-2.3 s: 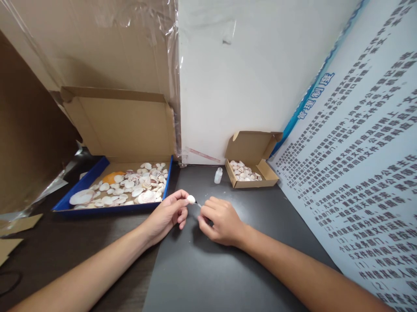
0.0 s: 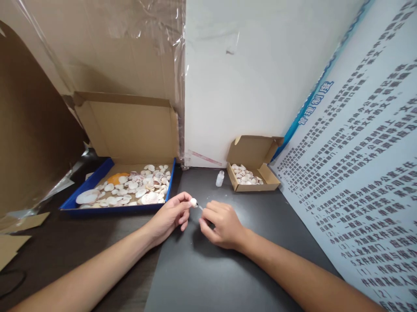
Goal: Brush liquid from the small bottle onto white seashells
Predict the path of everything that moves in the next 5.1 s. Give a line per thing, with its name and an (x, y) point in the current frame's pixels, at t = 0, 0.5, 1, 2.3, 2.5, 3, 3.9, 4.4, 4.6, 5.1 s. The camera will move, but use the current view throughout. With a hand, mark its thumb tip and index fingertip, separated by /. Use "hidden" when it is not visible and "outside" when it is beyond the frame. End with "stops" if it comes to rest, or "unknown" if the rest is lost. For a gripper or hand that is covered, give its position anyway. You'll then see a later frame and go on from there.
small white seashell: (194, 202) (160, 177) (151, 170) hidden hidden hidden hidden hidden hidden hidden
left hand: (196, 203)/(191, 205) (161, 183)/(157, 188) (151, 184)/(153, 186) (161, 181)/(163, 184) (162, 185)/(166, 184) (160, 177)/(160, 181) (161, 183)/(160, 183) (162, 184)/(157, 186) (160, 182)/(156, 185) (159, 176)/(160, 176)

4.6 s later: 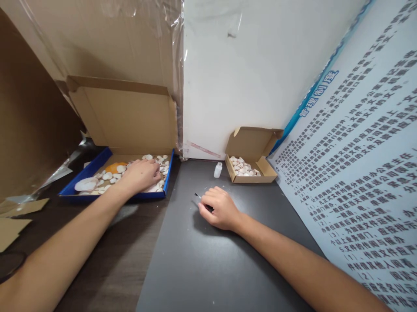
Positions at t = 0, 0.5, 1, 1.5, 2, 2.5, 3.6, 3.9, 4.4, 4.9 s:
small black-handled brush: (203, 201) (203, 202) (203, 193) (203, 192) (203, 193) (203, 194) (203, 193) (203, 193) (216, 181) (214, 183)
small white seashell: hidden hidden (169, 162) (192, 178) (188, 181) hidden hidden hidden hidden hidden
small white seashell: hidden hidden hidden hidden hidden hidden hidden (152, 164) (176, 170) (203, 176)
left hand: (158, 172)/(154, 175) (157, 166)/(158, 166) (166, 166)/(170, 162) (194, 180)/(193, 179) (183, 182)/(185, 182) (154, 172)/(158, 172) (152, 169)/(153, 169) (152, 165)/(155, 167) (200, 185)/(202, 190) (207, 179)/(207, 175)
right hand: (200, 205)/(208, 212) (201, 205)/(209, 212) (202, 203)/(206, 208) (202, 205)/(204, 209) (201, 205)/(202, 207) (202, 206)/(203, 208) (202, 206)/(204, 208) (202, 206)/(204, 208) (211, 194)/(214, 193) (214, 188)/(214, 189)

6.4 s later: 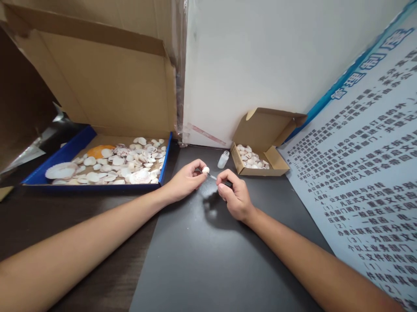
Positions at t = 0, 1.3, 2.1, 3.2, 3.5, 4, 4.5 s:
right hand: (219, 186)/(217, 188) (219, 182)/(219, 190) (217, 185)/(218, 192) (216, 186)/(217, 192) (215, 188)/(216, 193) (215, 190)/(216, 193) (213, 192)/(215, 195)

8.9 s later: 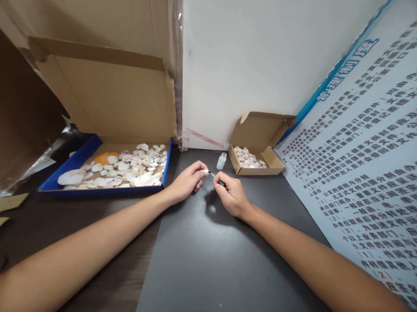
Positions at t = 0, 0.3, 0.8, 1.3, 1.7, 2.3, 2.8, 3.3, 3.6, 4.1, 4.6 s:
small black-handled brush: (218, 179) (217, 178) (217, 181) (218, 179) (218, 181) (217, 182) (231, 164) (230, 148) (230, 149) (228, 152) (230, 154)
small white seashell: (206, 172) (206, 171) (208, 172) (207, 172) (206, 172) (206, 172) (209, 175) (223, 171) (227, 172) stops
left hand: (208, 172)/(206, 174) (208, 172)/(206, 174) (209, 171)/(206, 174) (210, 171)/(206, 175) (209, 171)/(206, 175) (209, 171)/(206, 175) (213, 175)/(209, 178) (223, 172)/(223, 174) (226, 172)/(227, 173) stops
right hand: (218, 185)/(218, 190) (218, 186)/(218, 190) (217, 187)/(218, 191) (217, 187)/(218, 191) (217, 188)/(217, 192) (216, 187)/(216, 191) (228, 170)/(227, 168) (227, 134)/(229, 151) (225, 134)/(227, 150) (222, 137)/(225, 153) (221, 141)/(228, 155)

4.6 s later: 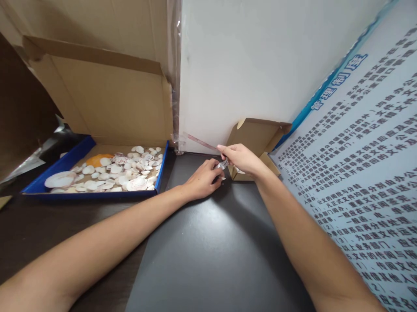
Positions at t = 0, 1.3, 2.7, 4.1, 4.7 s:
right hand: (217, 146)/(224, 160) (224, 144)/(226, 158) (228, 152)/(226, 153) (221, 147)/(230, 158) (222, 149)/(232, 159)

